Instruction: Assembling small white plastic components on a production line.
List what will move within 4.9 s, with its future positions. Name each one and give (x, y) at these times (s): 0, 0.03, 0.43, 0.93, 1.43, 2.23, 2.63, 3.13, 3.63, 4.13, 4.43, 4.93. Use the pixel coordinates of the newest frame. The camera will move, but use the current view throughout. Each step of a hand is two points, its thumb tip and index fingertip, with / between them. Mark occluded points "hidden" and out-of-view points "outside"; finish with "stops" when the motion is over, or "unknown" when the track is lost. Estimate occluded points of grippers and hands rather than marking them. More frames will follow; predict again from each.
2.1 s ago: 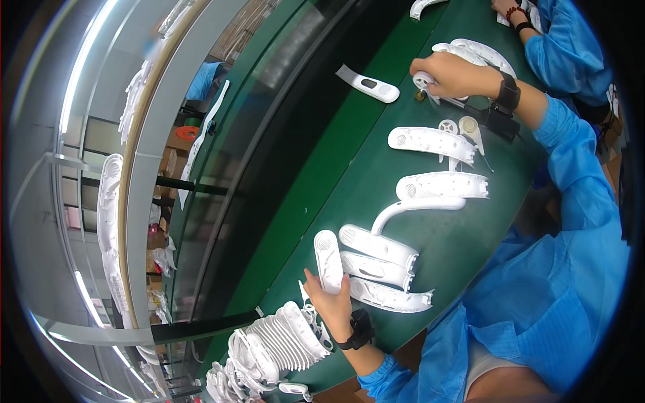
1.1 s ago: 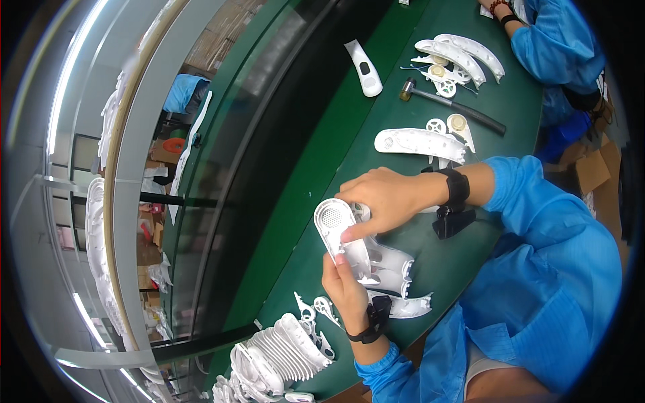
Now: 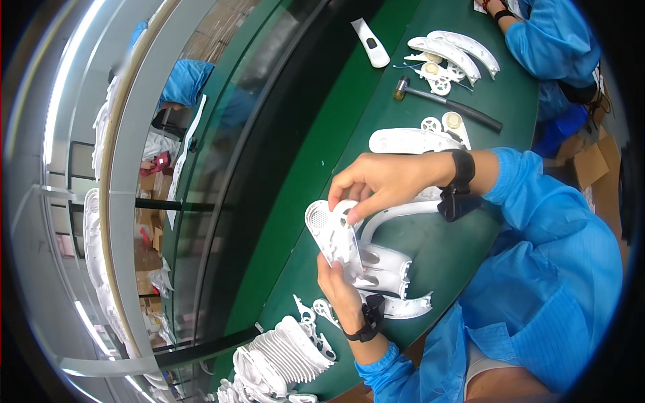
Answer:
curved white plastic shell: (333, 239) (333, 238) (345, 244) (342, 243) (342, 248) (351, 248) (364, 247) (336, 138) (376, 74) stops
white fan bracket with wire: (344, 230) (343, 230) (337, 228) (337, 228) (336, 234) (341, 233) (354, 231) (349, 122) (379, 88) stops
curved white plastic shell: (386, 259) (386, 259) (386, 259) (386, 259) (386, 259) (386, 259) (386, 259) (386, 259) (379, 253) (381, 240) (372, 238) (333, 242)
white fan bracket with wire: (431, 126) (431, 126) (431, 126) (431, 126) (431, 126) (431, 126) (431, 126) (431, 126) (431, 126) (421, 119) (419, 98) (420, 90)
left hand: (331, 261)/(333, 243) (333, 260)/(335, 242) (340, 253)/(344, 249) (339, 254)/(343, 250) (336, 256)/(342, 257) (339, 258)/(356, 260) (350, 257)/(361, 264) (326, 257)/(314, 254) (382, 262)/(360, 255) (389, 256)/(351, 234) (383, 240)/(338, 218) (309, 244)/(297, 219)
right hand: (354, 222)/(337, 208) (353, 224)/(338, 210) (348, 227)/(332, 206) (359, 228)/(337, 209) (351, 237)/(329, 213) (349, 242)/(349, 229) (339, 234)/(351, 233) (349, 105)/(353, 122) (430, 111)/(419, 104) (429, 129)/(414, 111) (420, 111)/(409, 93) (428, 100)/(414, 95)

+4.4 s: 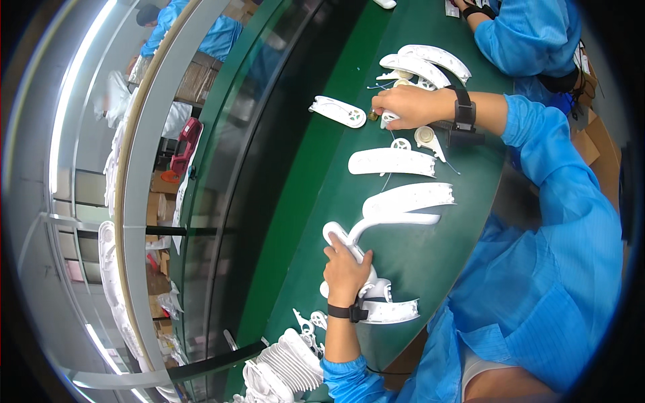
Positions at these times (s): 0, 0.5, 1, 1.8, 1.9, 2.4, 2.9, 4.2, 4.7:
curved white plastic shell: (350, 254) (305, 261) (304, 265) (298, 262) (300, 263) (300, 264) (307, 256) (308, 251) (310, 250)
white fan bracket with wire: (388, 118) (387, 111) (346, 155) (334, 226) (339, 230) (349, 241) (333, 249) (328, 241) (329, 240)
left hand: (370, 253)/(327, 236) (297, 262)/(287, 240) (308, 263)/(309, 242) (312, 265)/(320, 249) (310, 265)/(320, 251) (313, 263)/(321, 252) (330, 255)/(320, 244) (341, 252)/(343, 236) (336, 252)/(350, 243)
right hand: (394, 128)/(382, 113) (399, 118)/(386, 115) (339, 130)/(351, 140) (328, 205)/(325, 216) (332, 213)/(328, 223) (340, 231)/(335, 241) (331, 235)/(324, 238) (334, 236)/(330, 225) (337, 245)/(329, 232)

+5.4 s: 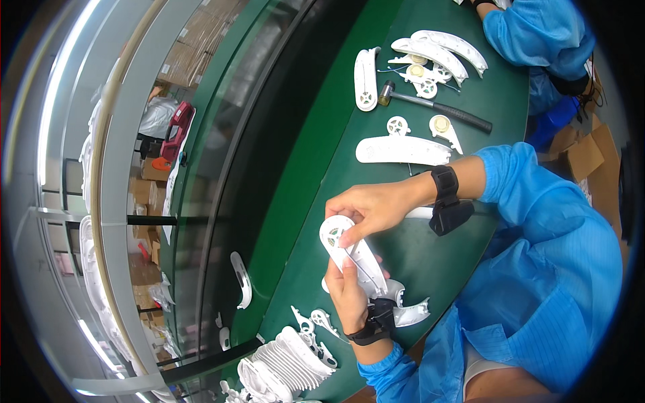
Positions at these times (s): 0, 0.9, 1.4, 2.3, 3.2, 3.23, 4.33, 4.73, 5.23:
curved white plastic shell: (354, 256) (320, 153) (314, 12) stops
white fan bracket with wire: (340, 242) (327, 142) hidden hidden hidden hidden hidden hidden hidden
curved white plastic shell: (243, 280) (243, 280) (245, 249) (248, 245) (311, 254) (313, 250) (298, 253) (303, 250) (294, 255)
white fan bracket with wire: (397, 128) (397, 128) (397, 128) (374, 92) (334, 219) (335, 219) (325, 227) (306, 223) (309, 226)
left hand: (345, 256)/(356, 241) (284, 263)/(281, 248) (258, 250)/(245, 251) (245, 247)/(256, 230) (318, 253)/(332, 240) (319, 254)/(332, 241) (319, 264)/(311, 239) (321, 264)/(317, 238) (324, 255)/(326, 242)
right hand: (344, 245)/(336, 233) (333, 120)/(340, 129) (370, 105)/(354, 95) (385, 96)/(377, 83) (318, 239)/(324, 224) (318, 240)/(326, 226) (329, 232)/(319, 220) (316, 222)/(315, 207) (320, 222)/(311, 202)

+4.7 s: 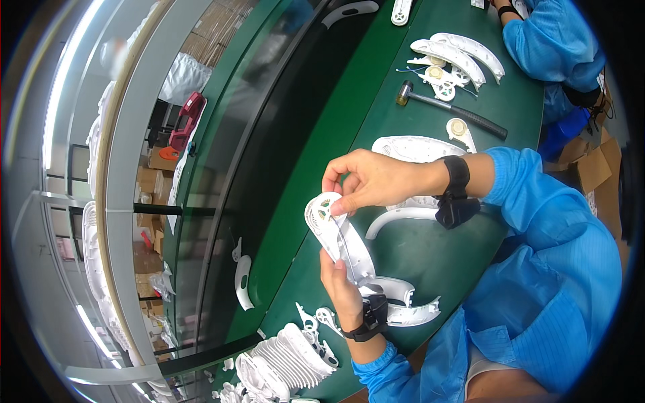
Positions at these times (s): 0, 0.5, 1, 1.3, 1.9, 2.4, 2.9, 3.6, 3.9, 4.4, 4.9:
curved white plastic shell: (341, 240) (343, 240) (345, 239) (347, 239) (354, 242) (356, 255) (373, 262) (330, 325) (322, 336) (328, 346) (341, 337)
white fan bracket with wire: (326, 217) (328, 220) (334, 220) (337, 222) (343, 223) (346, 236) (367, 219) (313, 298) (304, 316) (311, 328) (325, 312)
left hand: (335, 260)/(331, 234) (339, 251)/(340, 238) (341, 251)/(340, 235) (344, 251)/(341, 234) (344, 252)/(347, 243) (346, 251)/(357, 243) (360, 243)/(367, 243) (335, 341)/(341, 327) (331, 349)/(336, 338) (336, 358)/(340, 345) (348, 355)/(354, 345)
right hand: (336, 216)/(334, 202) (338, 217)/(330, 197) (336, 208)/(338, 197) (337, 206)/(340, 202) (338, 222)/(338, 209) (343, 238)/(341, 227) (348, 213)/(360, 211) (281, 289)/(301, 287) (267, 313)/(288, 309) (274, 332)/(296, 322) (297, 298)/(313, 290)

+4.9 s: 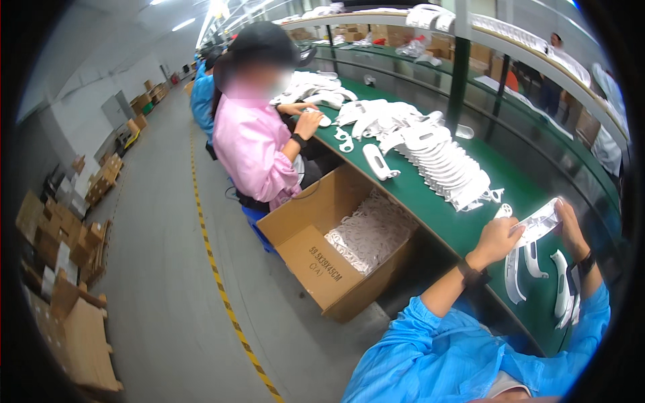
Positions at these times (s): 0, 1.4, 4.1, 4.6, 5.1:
curved white plastic shell: (537, 224) (568, 257) (583, 285) stops
curved white plastic shell: (463, 131) (496, 142) (536, 169) stops
left hand: (523, 226)/(515, 232) (494, 156)/(490, 142) (326, 132)/(306, 127) (331, 127)/(314, 119) (398, 117)/(394, 115)
right hand: (558, 199)/(552, 210) (586, 237)/(586, 233) unknown

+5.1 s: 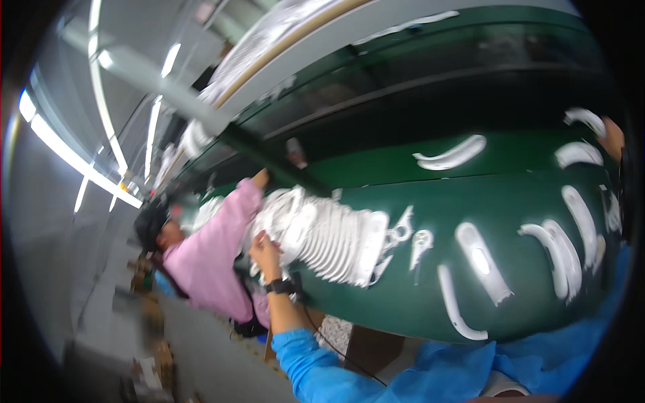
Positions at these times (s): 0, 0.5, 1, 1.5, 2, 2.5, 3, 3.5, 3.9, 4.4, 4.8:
curved white plastic shell: hidden (523, 161) (522, 194) (536, 194) stops
curved white plastic shell: (451, 156) (460, 158) (466, 138) (456, 150) (451, 169) (371, 241) (376, 239) (376, 234) (411, 236) stops
white fan bracket with wire: hidden hidden hidden (538, 161) (552, 167) (560, 177) (554, 181) (553, 183) (566, 170) (567, 177) (565, 186)
left hand: (265, 238)/(264, 234) (432, 155)/(423, 147) (458, 147)/(454, 147) (470, 169)/(468, 154) (448, 188)/(446, 180) (356, 253)/(343, 250) (366, 263)/(345, 244) (363, 265)/(338, 241) (390, 262)/(383, 255) (473, 256)/(455, 232) (491, 276)/(490, 226)

